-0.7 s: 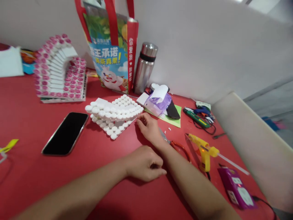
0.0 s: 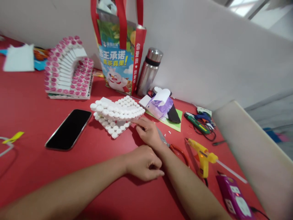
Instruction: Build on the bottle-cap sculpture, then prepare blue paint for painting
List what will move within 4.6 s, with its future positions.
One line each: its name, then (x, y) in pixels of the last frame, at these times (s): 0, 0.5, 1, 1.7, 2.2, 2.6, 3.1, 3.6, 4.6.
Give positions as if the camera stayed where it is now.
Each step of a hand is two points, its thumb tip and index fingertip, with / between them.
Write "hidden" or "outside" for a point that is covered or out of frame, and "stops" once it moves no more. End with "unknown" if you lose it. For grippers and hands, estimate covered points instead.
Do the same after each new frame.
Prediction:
scissors with red and yellow handles: (170, 146) (170, 146) (170, 146) (170, 146) (170, 146) (167, 147) (166, 148) (162, 156) (164, 163)
left hand: (161, 175)/(148, 172) (162, 175)/(149, 171) (163, 174)/(151, 171) (149, 161)/(143, 171) (90, 133)/(97, 133) (111, 149)/(113, 144) (148, 164)/(147, 152) (164, 162)/(156, 175) (170, 163)/(163, 164)
right hand: (137, 125)/(130, 123) (136, 128)/(128, 123) (139, 120)/(136, 118) (143, 136)/(149, 149) (106, 191)/(102, 169) (170, 162)/(168, 149) (173, 162)/(174, 159) (173, 174)/(170, 164) (183, 167)/(157, 182)

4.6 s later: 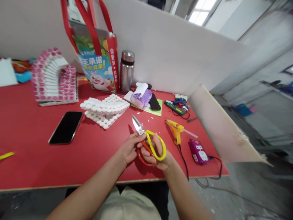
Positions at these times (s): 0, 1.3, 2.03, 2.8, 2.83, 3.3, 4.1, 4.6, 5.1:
scissors with red and yellow handles: (145, 136) (139, 129) (165, 112) (185, 106) (185, 106) (183, 109) (186, 119) (195, 128) (200, 129)
small white scraps: (150, 119) (150, 119) (150, 119) (156, 134) (157, 134) hidden hidden (141, 136) hidden
left hand: (147, 134)/(145, 137) (141, 137)/(141, 129) (137, 128)/(139, 131) (153, 138)/(156, 129) (152, 135)/(155, 127) (165, 137)/(165, 129) (148, 155)/(142, 136) (142, 135)/(143, 128) (186, 183)/(180, 184)
right hand: (153, 133)/(140, 147) (153, 128)/(150, 135) (181, 117)/(176, 125) (205, 110)/(199, 120) (205, 111)/(199, 120) (202, 114)/(197, 122) (208, 123)/(201, 133) (218, 134)/(209, 142) (222, 136)/(214, 144)

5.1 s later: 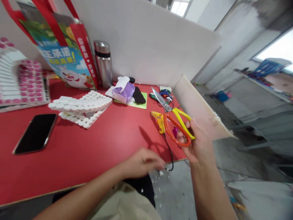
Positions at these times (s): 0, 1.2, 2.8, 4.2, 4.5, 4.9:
scissors with red and yellow handles: (171, 114) (168, 118) (158, 105) stops
yellow hot glue gun: (159, 120) (159, 120) (159, 120) (189, 110) (187, 116) (183, 118)
left hand: (165, 166)/(162, 169) (138, 111)/(139, 112) (158, 188)/(170, 193) (165, 186)/(166, 190) (164, 182)/(167, 189) (166, 187)/(161, 193)
right hand: (191, 118)/(187, 127) (190, 123)/(184, 131) (170, 122)/(170, 120) (186, 118)/(191, 122) (183, 122)/(186, 125) (183, 125)/(185, 126)

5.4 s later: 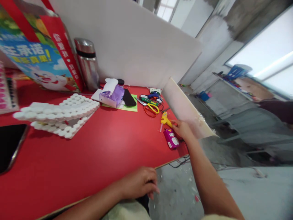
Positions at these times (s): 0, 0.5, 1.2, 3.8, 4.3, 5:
yellow hot glue gun: (166, 120) (173, 119) (176, 119) stops
left hand: (165, 193)/(153, 193) (166, 193)/(153, 192) (166, 189)/(149, 193) (129, 142)/(131, 133) (127, 142)/(130, 134) (160, 187)/(160, 157)
right hand: (172, 125)/(169, 123) (175, 124)/(174, 123) (178, 131)/(179, 128) unknown

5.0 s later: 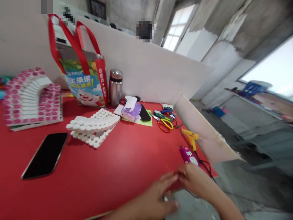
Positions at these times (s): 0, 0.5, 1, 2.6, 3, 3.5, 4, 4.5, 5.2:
purple tissue pack: (131, 110) (131, 110) (130, 115) (151, 103) stops
magenta paint jar: hidden hidden (136, 101) hidden (139, 98) (132, 138) stops
black round jar lid: (137, 98) (137, 98) (137, 98) hidden (139, 94) (134, 132) (133, 135) stops
left hand: (183, 214)/(178, 178) (134, 152)/(141, 147) (137, 156)/(144, 158) (139, 159)/(145, 161) (137, 155)/(145, 155) (132, 143)/(130, 130) (132, 141)/(131, 136) (134, 144)/(129, 127) (134, 143)/(128, 124)
right hand: (176, 175)/(177, 182) (143, 108)/(145, 104) (136, 109)/(136, 109) unknown

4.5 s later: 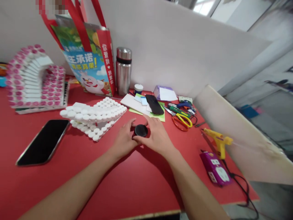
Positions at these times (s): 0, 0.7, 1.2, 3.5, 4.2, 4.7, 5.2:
magenta paint jar: (140, 136) (140, 136) (140, 135) (141, 134) (143, 139) (141, 145) (141, 145)
black round jar lid: (141, 131) (142, 130) (141, 130) (150, 129) stops
blue paint jar with white lid: (138, 89) (138, 89) (138, 89) (146, 82) (161, 108) (148, 118) (135, 125)
left hand: (141, 141)/(137, 120) (141, 139)/(136, 116) (142, 140)/(136, 116) (140, 139)/(137, 114) (142, 144)/(139, 116) (141, 141)/(135, 111) (139, 135)/(132, 118)
right hand: (136, 137)/(140, 116) (142, 137)/(138, 118) (141, 138)/(136, 125) (142, 82)/(149, 79) (162, 107)/(169, 100) (147, 120)/(151, 109) (130, 128)/(140, 118)

